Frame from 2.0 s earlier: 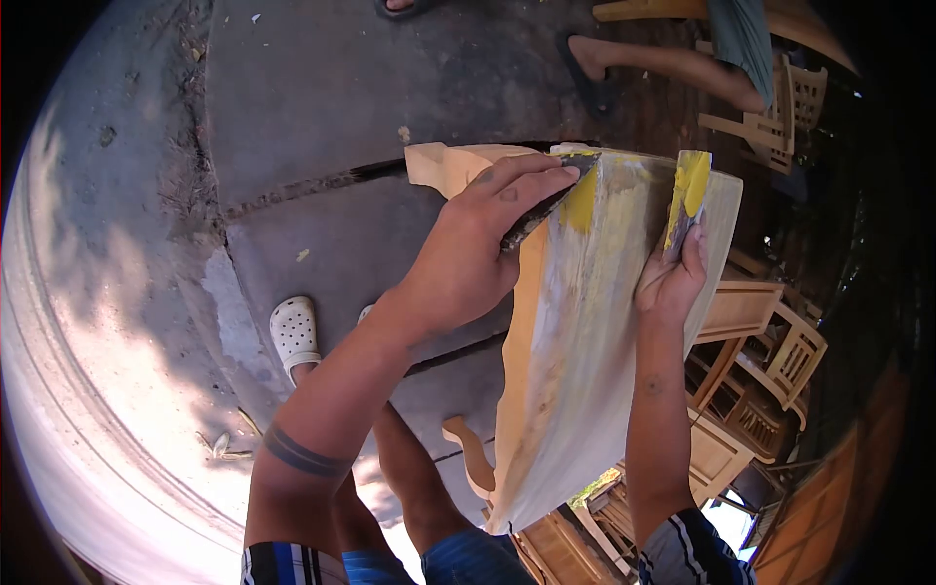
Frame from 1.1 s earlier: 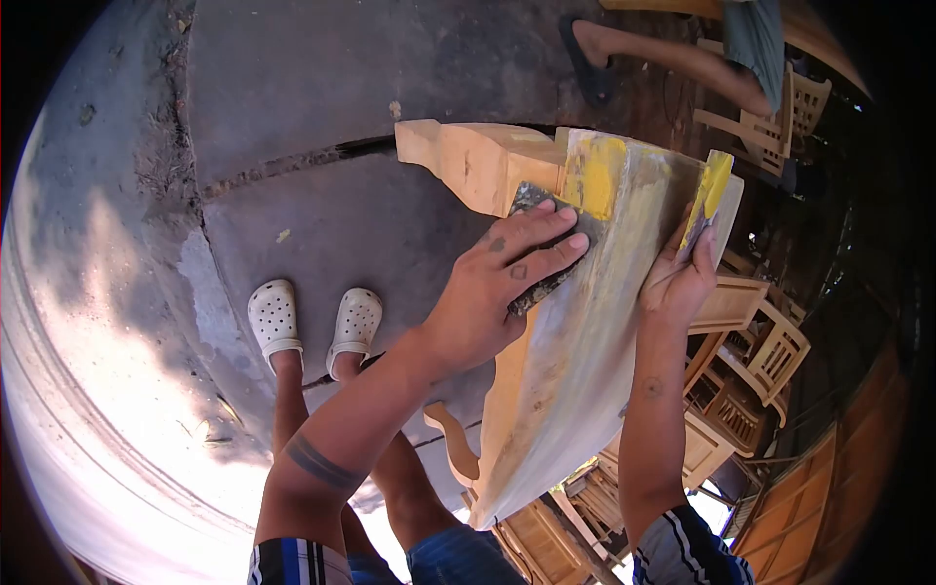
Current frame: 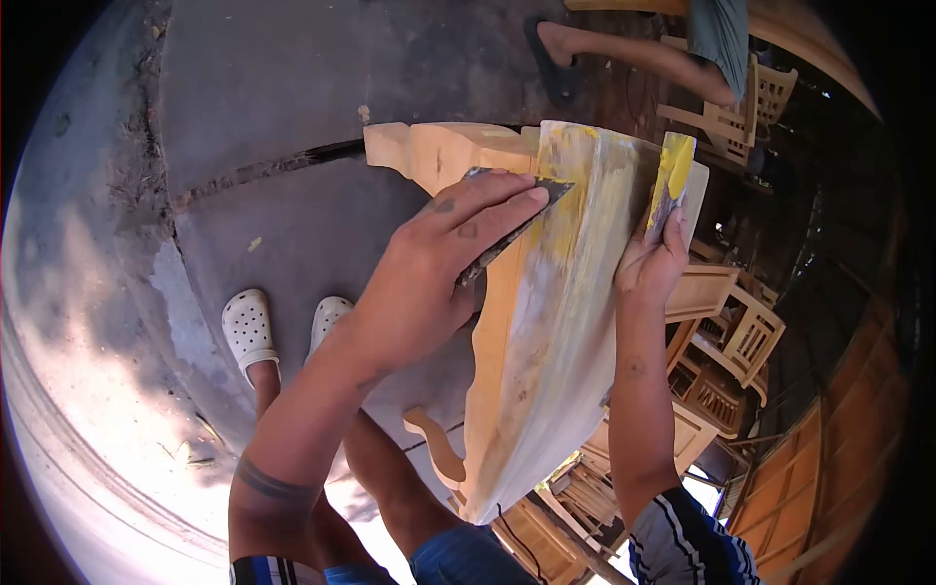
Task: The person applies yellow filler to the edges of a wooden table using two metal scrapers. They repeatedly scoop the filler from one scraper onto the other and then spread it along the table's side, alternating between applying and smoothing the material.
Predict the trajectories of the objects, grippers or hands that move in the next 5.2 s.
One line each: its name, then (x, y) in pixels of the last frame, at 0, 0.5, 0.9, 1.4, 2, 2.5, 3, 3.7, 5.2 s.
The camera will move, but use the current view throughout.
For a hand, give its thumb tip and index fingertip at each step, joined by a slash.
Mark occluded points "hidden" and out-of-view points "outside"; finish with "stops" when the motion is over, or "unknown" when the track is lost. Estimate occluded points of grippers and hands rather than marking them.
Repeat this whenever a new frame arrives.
dark metal scraper: (512, 228) (500, 403) (518, 306) (484, 287) (514, 315) (481, 283) (504, 269) (503, 341) (496, 292)
left hand: (473, 272)/(550, 208) (484, 431)/(524, 414) (478, 321)/(551, 287) (484, 324)/(486, 253) (519, 363)/(521, 345) (449, 298)/(508, 261) (476, 314)/(526, 278) (478, 375)/(526, 360) (456, 304)/(524, 285)

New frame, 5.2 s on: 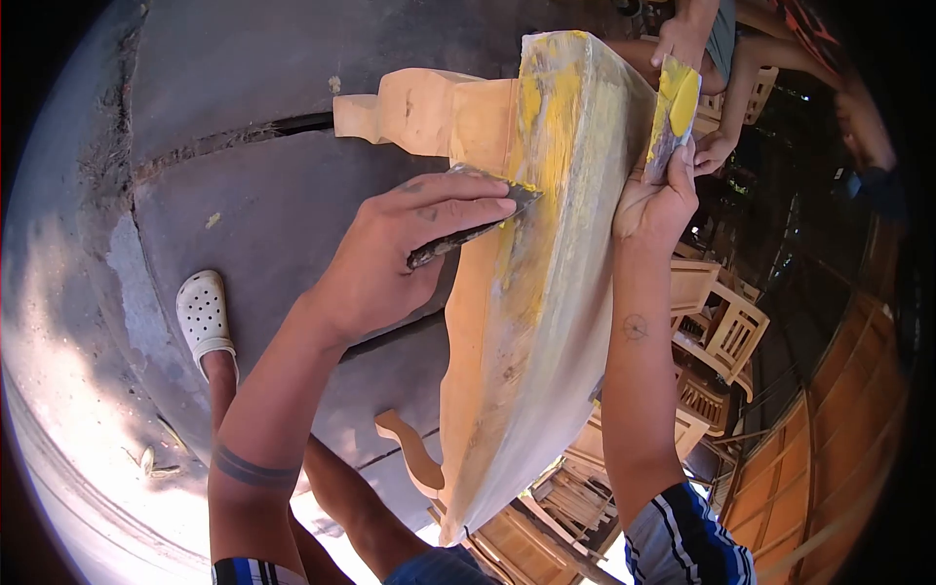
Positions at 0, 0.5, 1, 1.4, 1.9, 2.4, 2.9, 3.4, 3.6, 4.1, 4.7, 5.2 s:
dark metal scraper: (474, 222) (454, 390) (467, 377) (468, 382) (484, 388) outside outside outside outside outside outside outside
metal scraper with yellow filler blob: (671, 118) (675, 114) (675, 117) (677, 119) (662, 122) (641, 338) (627, 501) (599, 497) (581, 465) (599, 528) (576, 562) outside
left hand: (422, 244)/(509, 207) (425, 418)/(474, 409) (426, 386)/(496, 373) (449, 421)/(502, 402) (453, 408)/(514, 390) outside/(587, 580) outside outside outside outside outside outside
right hand: (687, 147)/(685, 123) (689, 147)/(691, 123) (692, 156)/(694, 130) (690, 150)/(691, 123) (688, 148)/(687, 124) (680, 365)/(672, 306) (656, 491)/(659, 446) (625, 494)/(629, 454) (613, 473)/(607, 427) (637, 514)/(634, 469) (629, 534)/(619, 494) (649, 556)/(631, 524)

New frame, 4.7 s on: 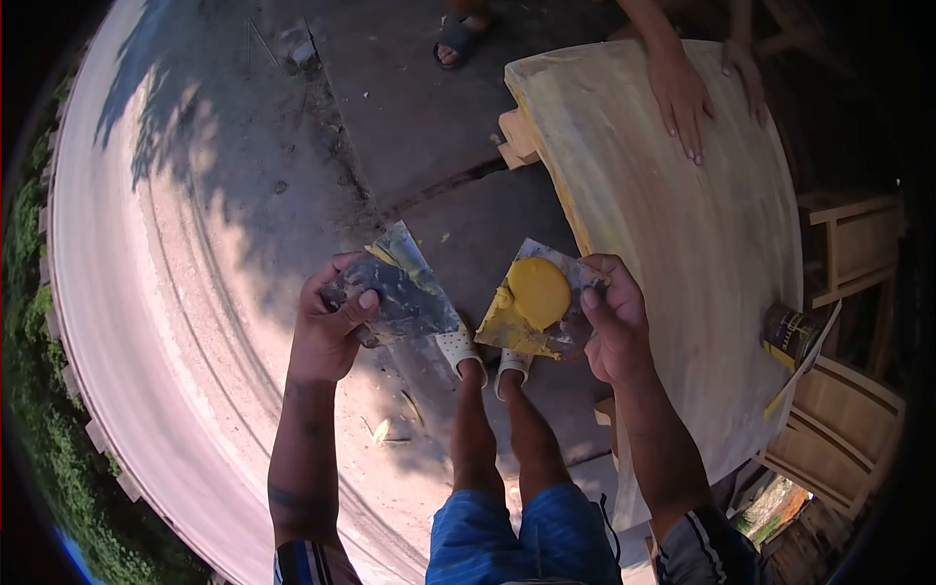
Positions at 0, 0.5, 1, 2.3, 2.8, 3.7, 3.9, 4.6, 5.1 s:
dark metal scraper: (398, 290) (455, 341) (453, 321) (483, 299) (548, 271) (571, 294) (590, 336) (519, 242) (600, 341)
metal scraper with yellow filler blob: (538, 301) (549, 331) (519, 353) (591, 243) (653, 198) (654, 194) (653, 195) (644, 197) (641, 199)
left hand: (376, 294)/(374, 259) (454, 328)/(452, 299) (447, 301)/(437, 260) (473, 311)/(489, 299) (548, 277)/(547, 250) (554, 313)/(581, 286) (578, 360)/(599, 339) (570, 268)/(573, 258) (571, 358)/(602, 336)
right hand: (589, 293)/(580, 261) (588, 299)/(570, 267) (557, 312)/(534, 282) (628, 240)/(621, 220) (668, 207)/(671, 191) stops

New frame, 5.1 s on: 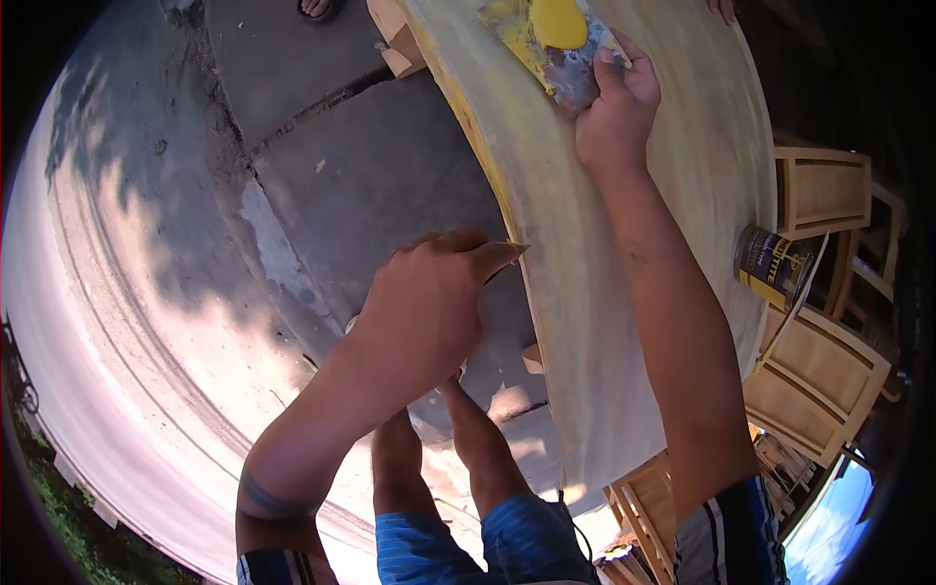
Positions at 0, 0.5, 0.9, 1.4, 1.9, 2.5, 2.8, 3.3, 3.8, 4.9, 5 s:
dark metal scraper: (500, 259) (498, 276) (437, 150) (456, 174) (424, 164) (362, 127) (435, 183) (372, 69) (482, 302) (499, 361) (450, 291)
metal scraper with yellow filler blob: (559, 41) (568, 35) (571, 35) (577, 34) (567, 35) (574, 32) (572, 33) (567, 36) (572, 33) stops
left hand: (448, 292)/(505, 251) (478, 308)/(504, 279) (430, 186)/(444, 136) (456, 215)/(462, 162) (403, 184)/(438, 145) (355, 168)/(378, 115) (409, 209)/(452, 166) (367, 84)/(388, 43) (459, 320)/(497, 298) (480, 372)/(501, 357) (435, 313)/(457, 284)

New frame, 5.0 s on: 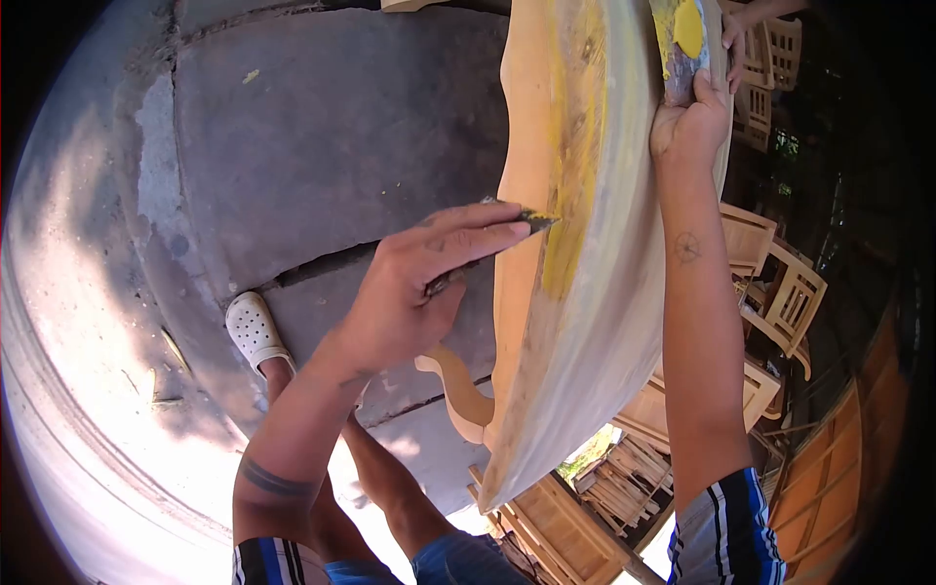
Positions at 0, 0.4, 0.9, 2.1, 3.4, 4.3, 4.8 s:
dark metal scraper: (494, 243) (517, 266) (488, 252) (525, 432) (524, 339) (487, 406) (496, 401)
metal scraper with yellow filler blob: (682, 44) (687, 45) (692, 41) (683, 173) (676, 190) stops
left hand: (444, 275)/(523, 232) (483, 281)/(546, 260) (451, 272)/(513, 241) (510, 452)/(546, 457) (474, 344)/(543, 334) (454, 422)/(502, 416) (462, 411)/(510, 408)
right hand: (703, 70)/(702, 53) (704, 67)/(708, 44) (709, 66)/(705, 46) (691, 208)/(687, 177) (686, 218)/(685, 189) stops

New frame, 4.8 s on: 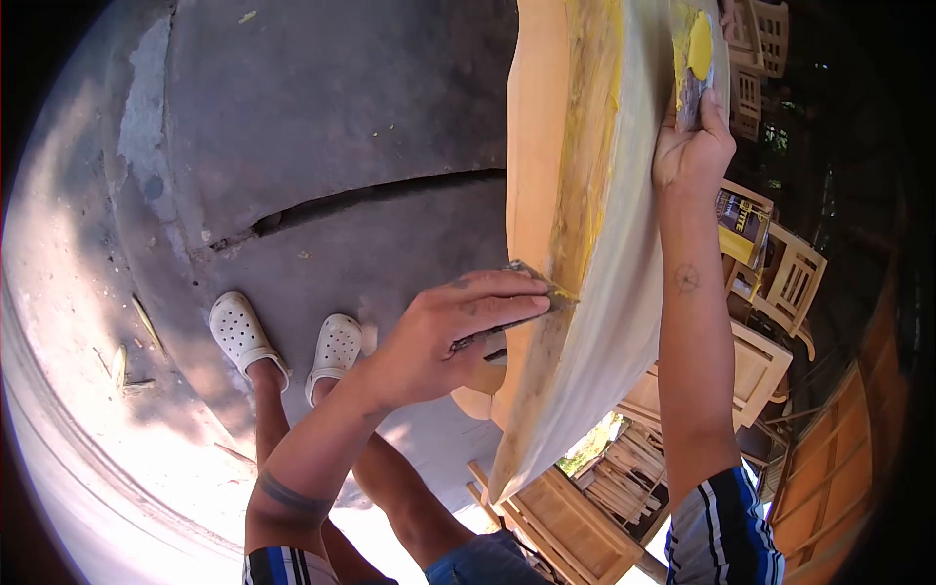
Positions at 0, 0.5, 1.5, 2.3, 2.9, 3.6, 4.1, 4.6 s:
dark metal scraper: (522, 301) (516, 212) (517, 349) (498, 380) (490, 389) (519, 380) (642, 192) (639, 51)
metal scraper with yellow filler blob: (693, 63) (687, 64) (695, 63) (699, 62) (697, 68) (683, 79) (682, 76) (671, 58)
left hand: (474, 328)/(545, 305) (457, 251)/(545, 204) (497, 379)/(545, 354) (474, 398)/(521, 383) (468, 407)/(512, 391) (478, 406)/(545, 392) (575, 221)/(639, 198) (586, 59)/(654, 58)

